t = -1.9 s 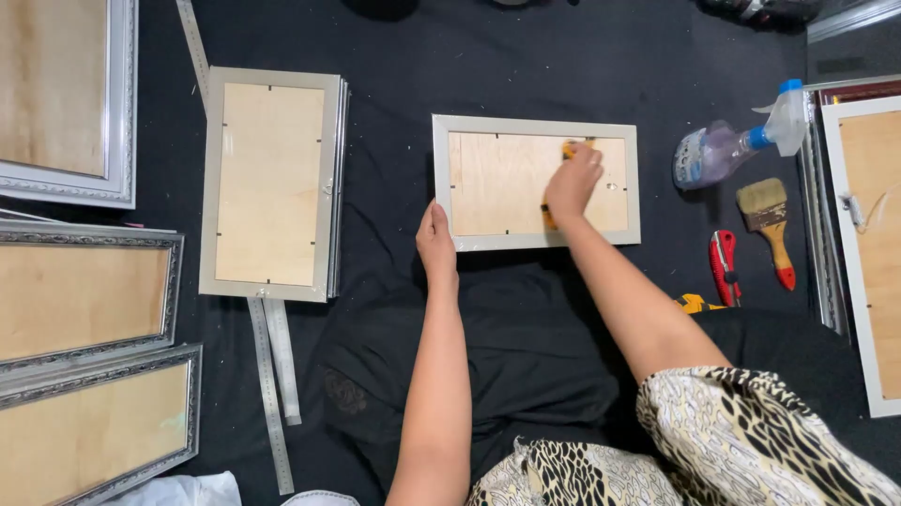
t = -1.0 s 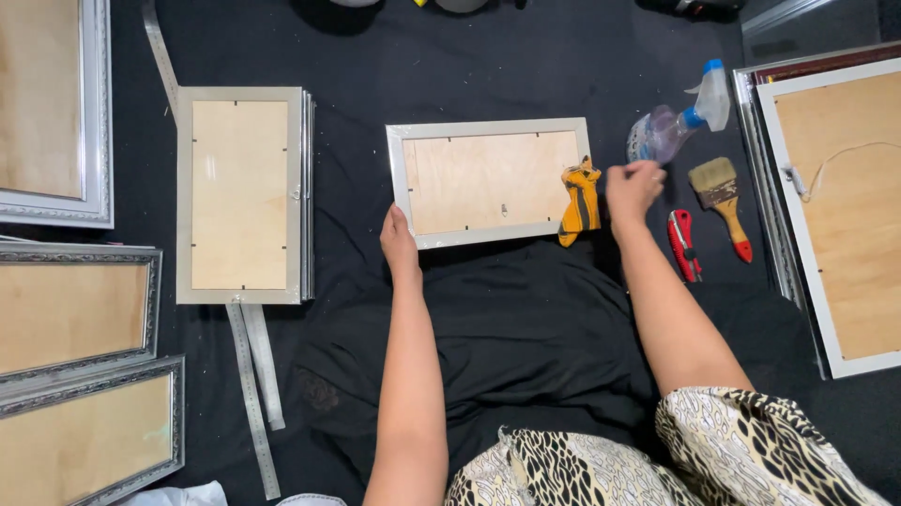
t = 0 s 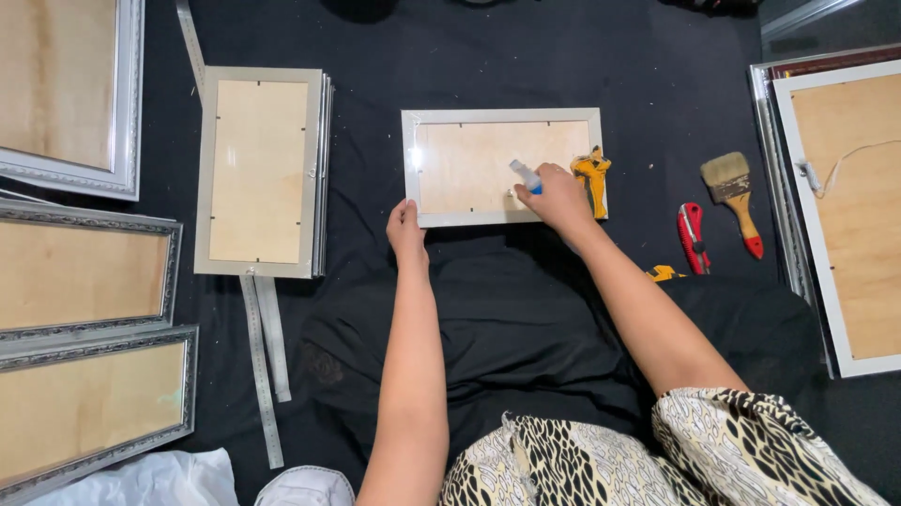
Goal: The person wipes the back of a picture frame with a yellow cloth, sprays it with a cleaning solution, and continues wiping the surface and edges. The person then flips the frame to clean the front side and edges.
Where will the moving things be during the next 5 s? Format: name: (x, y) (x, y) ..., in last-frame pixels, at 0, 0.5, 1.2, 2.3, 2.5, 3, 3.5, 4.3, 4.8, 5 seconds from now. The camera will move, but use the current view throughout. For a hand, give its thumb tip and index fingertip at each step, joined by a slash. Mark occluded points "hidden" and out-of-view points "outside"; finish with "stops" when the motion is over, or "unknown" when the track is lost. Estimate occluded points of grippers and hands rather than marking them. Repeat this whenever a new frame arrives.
yellow cloth with black stripes: (593, 183) (593, 183) (593, 183) (465, 182) (536, 170) (448, 190) (575, 185) (509, 164) (455, 161) (426, 156)
clear spray bottle with blue nozzle: (546, 200) (543, 207) (695, 130) stops
right hand: (513, 188)/(536, 182) (502, 194)/(518, 181) (681, 127)/(744, 108) (476, 202)/(474, 197) (550, 186)/(546, 180) (452, 212)/(446, 204) (587, 200)/(583, 194) (521, 181)/(515, 170) (460, 188)/(457, 173) (435, 181)/(429, 167)

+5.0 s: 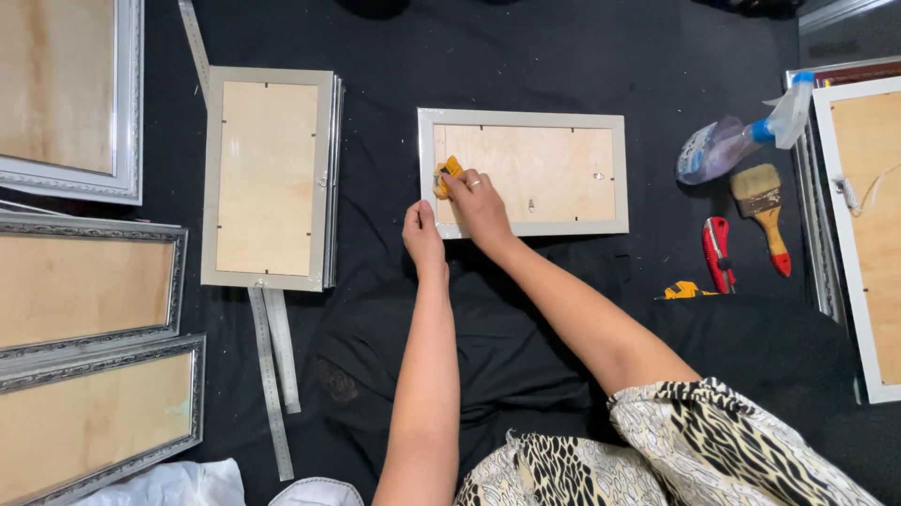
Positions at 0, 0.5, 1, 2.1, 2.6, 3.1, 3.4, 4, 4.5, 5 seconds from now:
yellow cloth with black stripes: (448, 177) (577, 151) (469, 142) (585, 133) (614, 180) (569, 195) (452, 213) (512, 218) (516, 211) (532, 189)
right hand: (450, 193)/(445, 178) (570, 161)/(571, 152) (476, 166)/(472, 154) (591, 146)/(591, 135) (617, 176)/(621, 170) (573, 210)/(574, 200) (452, 234)/(443, 225) (519, 230)/(517, 223) (521, 218)/(517, 211) (530, 199)/(532, 190)

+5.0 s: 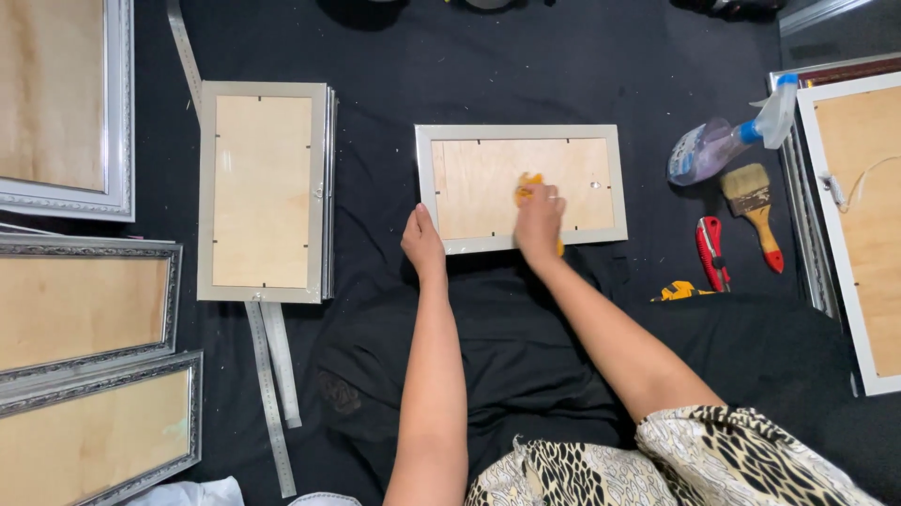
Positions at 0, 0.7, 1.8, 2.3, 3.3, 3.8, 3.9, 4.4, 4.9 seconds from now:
yellow cloth with black stripes: (528, 191) (598, 169) (592, 139) (523, 138) (457, 134) (480, 213) (482, 172) (506, 216) (533, 133)
right hand: (526, 201)/(528, 191) (601, 173)/(605, 166) (594, 149)/(600, 143) (516, 149)/(521, 142) (466, 143)/(465, 137) (492, 222)/(490, 217) (493, 185)/(492, 179) (513, 229)/(514, 222) (535, 144)/(536, 136)

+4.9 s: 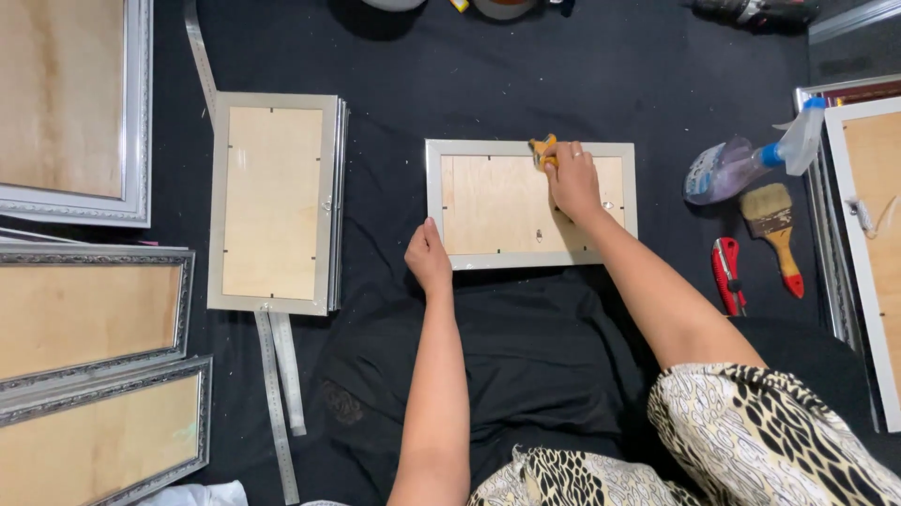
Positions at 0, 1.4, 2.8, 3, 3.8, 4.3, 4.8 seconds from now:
yellow cloth with black stripes: (545, 153) (594, 160) (622, 241) (584, 237) (481, 265) (511, 269) (622, 273)
left hand: (427, 224)/(439, 240) (427, 221)/(437, 230) (430, 225)/(441, 239) (432, 227)/(440, 228) (409, 234)/(441, 217) (437, 234)/(438, 222) (441, 235)/(439, 221)
right hand: (546, 164)/(548, 156) (594, 161)/(602, 154) (620, 240)/(628, 236) (581, 242)/(587, 236) (484, 271)/(485, 271) (513, 270)/(514, 271) (632, 251)/(641, 248)

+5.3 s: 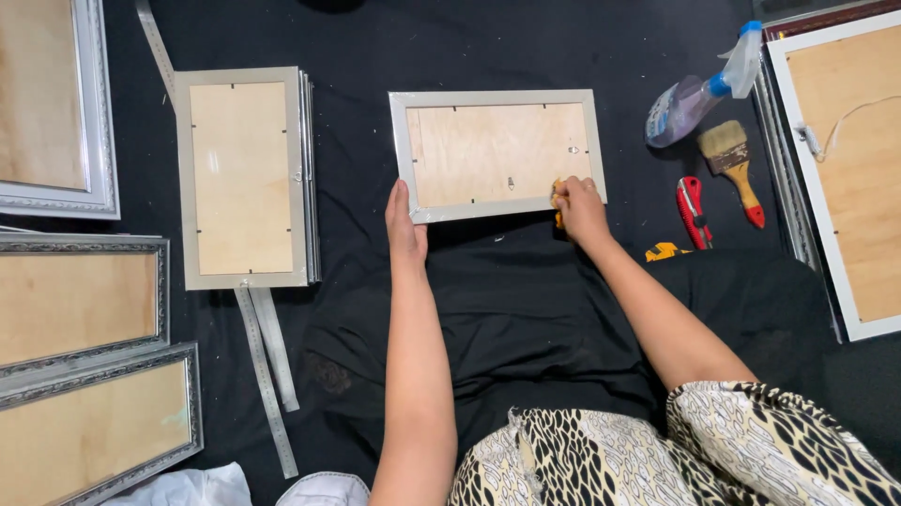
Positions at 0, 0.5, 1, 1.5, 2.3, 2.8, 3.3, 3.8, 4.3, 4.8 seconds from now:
yellow cloth with black stripes: (559, 198) (425, 210) (520, 215) (588, 202) (579, 96) (503, 97) (562, 92) (442, 90) (408, 144) (397, 120)
left hand: (400, 179)/(404, 169) (398, 179)/(403, 171) (407, 183)/(399, 170) (401, 180)/(390, 168) (403, 170)/(393, 157) (402, 173)/(393, 159) (403, 171)/(393, 159) (409, 170)/(397, 158) (386, 173)/(401, 165) (377, 176)/(400, 159)
right hand: (558, 199)/(562, 194) (426, 220)/(431, 213) (520, 211)/(519, 203) (596, 179)/(601, 175) (581, 93)/(584, 89) (499, 99)/(496, 95) (569, 97)/(566, 93) (442, 94)/(438, 87) (409, 156)/(401, 149) (405, 136)/(402, 129)

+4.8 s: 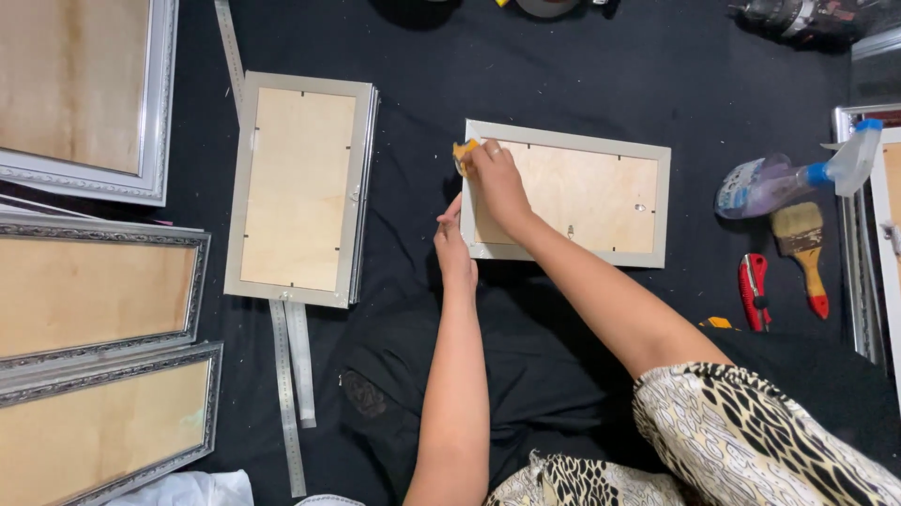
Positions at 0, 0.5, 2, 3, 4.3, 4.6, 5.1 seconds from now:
small silver picture frame: (566, 197) (564, 195) (566, 193) (560, 196) (561, 200) (560, 201) (548, 200)
yellow cloth with black stripes: (466, 156) (465, 164) (628, 139) (641, 169) (470, 218) (487, 221) (611, 226)
left hand: (438, 210)/(459, 192) (435, 206)/(456, 191) (457, 203)/(456, 191) (453, 204)/(454, 193) (440, 209)/(455, 197) (437, 207)/(455, 196) (450, 223)/(440, 212)
right hand: (471, 173)/(469, 166) (470, 176)/(466, 170) (626, 146)/(630, 141) (650, 162)/(645, 172) (516, 230)/(518, 206) (497, 239)/(488, 230) (609, 214)/(613, 195)

